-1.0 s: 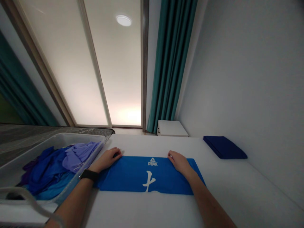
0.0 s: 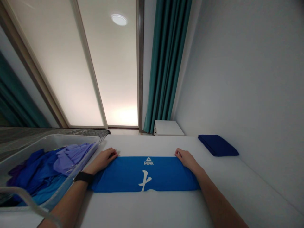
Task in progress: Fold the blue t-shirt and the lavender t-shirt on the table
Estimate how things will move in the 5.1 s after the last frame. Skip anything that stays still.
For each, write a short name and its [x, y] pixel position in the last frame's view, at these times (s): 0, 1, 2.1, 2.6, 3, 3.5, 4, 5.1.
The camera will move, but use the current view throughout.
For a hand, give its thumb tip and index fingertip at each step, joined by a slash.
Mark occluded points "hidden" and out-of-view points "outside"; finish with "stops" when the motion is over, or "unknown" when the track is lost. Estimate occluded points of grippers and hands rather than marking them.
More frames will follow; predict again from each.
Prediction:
bright blue t-shirt with white PEAK logo: [145, 174] [150, 170] [150, 170] [150, 170] [150, 170] [150, 170] [148, 168] [148, 168]
left hand: [119, 154]/[116, 158] [143, 164]/[148, 152] [146, 167]/[150, 155] [147, 167]/[150, 155] [150, 167]/[153, 154] [186, 172]/[185, 161] unknown
right hand: [176, 154]/[175, 155] [151, 168]/[151, 155] [161, 168]/[163, 155] [177, 163]/[176, 154] [187, 160]/[183, 154] [188, 159]/[189, 166] [187, 165]/[191, 172] [193, 163]/[189, 163]

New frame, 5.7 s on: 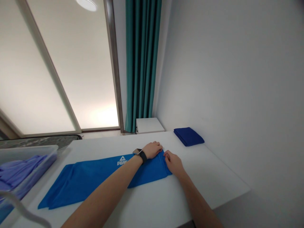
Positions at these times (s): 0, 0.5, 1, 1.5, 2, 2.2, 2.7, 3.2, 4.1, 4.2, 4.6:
left hand: [161, 150]/[161, 152] [159, 148]/[160, 149] [161, 166]/[160, 155] [153, 165]/[152, 154] [150, 167]/[150, 156] [150, 168]/[150, 156] [119, 170]/[118, 157] [111, 172]/[110, 159] [78, 180]/[78, 168] [78, 180]/[78, 168] [84, 178]/[83, 164]
right hand: [167, 156]/[164, 157] [167, 156]/[164, 156] [167, 155]/[164, 156] [167, 156]/[164, 157] [151, 162]/[149, 154] [151, 163]/[149, 154] [150, 164]/[149, 154] [134, 164]/[134, 153] [116, 171]/[120, 158] stops

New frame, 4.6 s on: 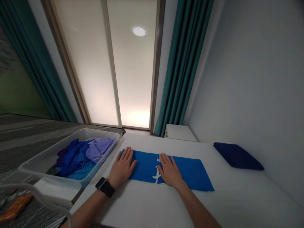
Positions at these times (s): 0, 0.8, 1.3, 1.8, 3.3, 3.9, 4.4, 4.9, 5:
bright blue t-shirt with white PEAK logo: [156, 168] [156, 168] [160, 168] [161, 165] [161, 167] [167, 173] [166, 169] stops
left hand: [136, 161]/[135, 151] [133, 162]/[132, 152] [149, 170]/[155, 159] [152, 175]/[158, 163] [154, 189]/[165, 176] [159, 190]/[169, 177] [159, 173]/[162, 163] [148, 164]/[152, 159] [148, 164]/[151, 159]
right hand: [158, 164]/[160, 155] [158, 164]/[160, 154] [177, 166]/[182, 157] [175, 158]/[177, 150] [167, 151]/[173, 146] [160, 154]/[166, 147] [157, 152]/[161, 144] [157, 160]/[162, 152] [157, 163]/[161, 154]

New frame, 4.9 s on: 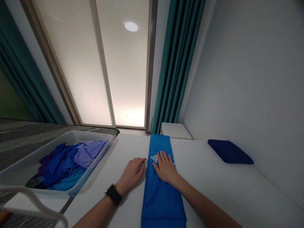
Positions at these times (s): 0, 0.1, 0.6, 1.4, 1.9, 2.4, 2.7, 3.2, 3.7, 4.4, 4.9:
left hand: [144, 167]/[147, 161] [143, 166]/[147, 161] [143, 166]/[147, 160] [145, 162]/[153, 156] [145, 163]/[154, 158] [147, 167]/[153, 168] [147, 169]/[151, 171] [147, 173]/[150, 174] [146, 170]/[148, 172] [149, 170]/[150, 170] [150, 174]/[149, 174]
right hand: [153, 162]/[158, 153] [153, 164]/[157, 154] [152, 165]/[152, 154] [152, 174]/[149, 163] [153, 177]/[149, 167] [153, 180]/[147, 175] [156, 171]/[151, 169] [157, 171]/[152, 169] [157, 172]/[153, 171] [157, 178]/[149, 176] [160, 175]/[153, 177]

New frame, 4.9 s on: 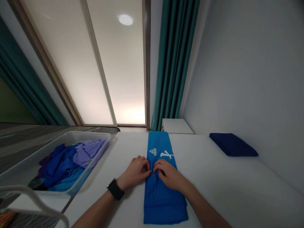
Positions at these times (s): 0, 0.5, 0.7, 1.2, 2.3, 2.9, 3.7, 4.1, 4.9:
left hand: [150, 171]/[149, 171] [148, 170]/[149, 172] [147, 169]/[147, 172] [145, 161]/[149, 156] [145, 210]/[150, 202] [144, 209]/[148, 207] [146, 209]/[151, 210] [143, 214]/[155, 214] [155, 212]/[161, 206]
right hand: [159, 172]/[152, 174] [158, 170]/[152, 172] [158, 169]/[152, 171] [152, 183]/[148, 165] [168, 205]/[162, 196] [169, 205]/[162, 196] [169, 206]/[163, 199] [170, 224]/[165, 212] [169, 202]/[167, 203]

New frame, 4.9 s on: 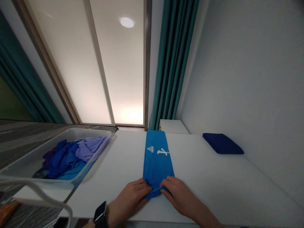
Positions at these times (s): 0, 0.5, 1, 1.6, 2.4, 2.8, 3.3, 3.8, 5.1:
bright blue t-shirt with white PEAK logo: [158, 162] [158, 162] [157, 169] [156, 157] [157, 168] stops
left hand: [151, 197]/[156, 193] [153, 191]/[154, 192] [151, 192]/[150, 195] [150, 151]/[148, 151] [148, 162]/[148, 159] [146, 159]/[147, 159] [146, 162]/[148, 160] [157, 189]/[163, 174] [144, 151]/[147, 153]
right hand: [163, 190]/[161, 191] [166, 195]/[155, 192] [164, 196]/[169, 202] [158, 151]/[156, 151] [159, 161]/[158, 161] [160, 160]/[158, 160] [169, 157]/[166, 154] [172, 175]/[168, 168] [168, 158]/[166, 160]

